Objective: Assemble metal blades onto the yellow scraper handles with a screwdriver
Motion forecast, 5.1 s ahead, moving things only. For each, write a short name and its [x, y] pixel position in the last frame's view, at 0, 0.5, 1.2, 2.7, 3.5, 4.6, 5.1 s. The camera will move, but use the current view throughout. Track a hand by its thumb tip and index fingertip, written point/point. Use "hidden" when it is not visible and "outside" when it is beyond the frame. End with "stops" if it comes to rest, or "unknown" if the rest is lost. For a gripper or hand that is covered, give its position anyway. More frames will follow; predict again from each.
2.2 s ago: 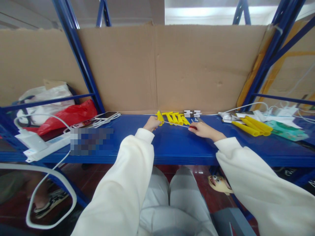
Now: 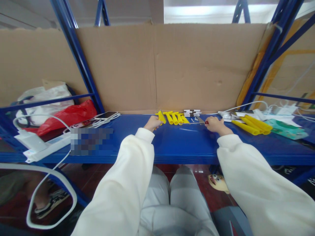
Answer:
yellow scraper handle: [161, 118] [161, 118] [167, 123] [171, 124] stops
left hand: [162, 123]/[161, 123] [162, 123]/[162, 124] [168, 127]/[170, 118] [170, 125]/[174, 121] stops
right hand: [206, 124]/[204, 123] [208, 126]/[206, 126] [206, 124]/[205, 123] [200, 123]/[197, 123] [196, 121]/[191, 122] unknown

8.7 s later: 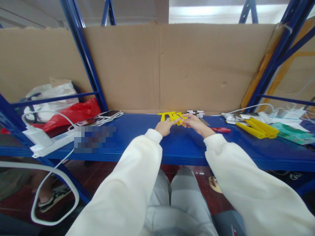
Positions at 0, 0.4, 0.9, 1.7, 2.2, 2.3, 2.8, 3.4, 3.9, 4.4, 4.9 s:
yellow scraper handle: [174, 121] [173, 120] [167, 111] [165, 122] [165, 122] [165, 123] [165, 122] [165, 123] [166, 124] [169, 131] [169, 131]
left hand: [168, 126]/[179, 118] [170, 125]/[179, 117] [167, 117]/[170, 104] [170, 117]/[163, 108] [171, 117]/[165, 107] [171, 117]/[165, 108] [171, 118]/[166, 108] [170, 118]/[165, 109] [172, 119]/[167, 110] [178, 128]/[177, 116] [177, 128]/[177, 117]
right hand: [180, 121]/[180, 116] [179, 118]/[181, 115] [179, 117]/[181, 114] [200, 114]/[197, 110] unknown

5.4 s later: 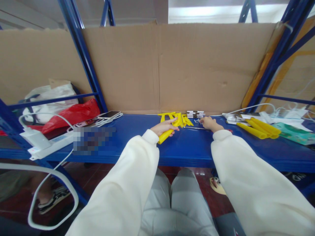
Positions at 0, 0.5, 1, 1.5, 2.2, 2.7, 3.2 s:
small metal screw: hidden hidden hidden [195, 119] [184, 113] [182, 116] [181, 117]

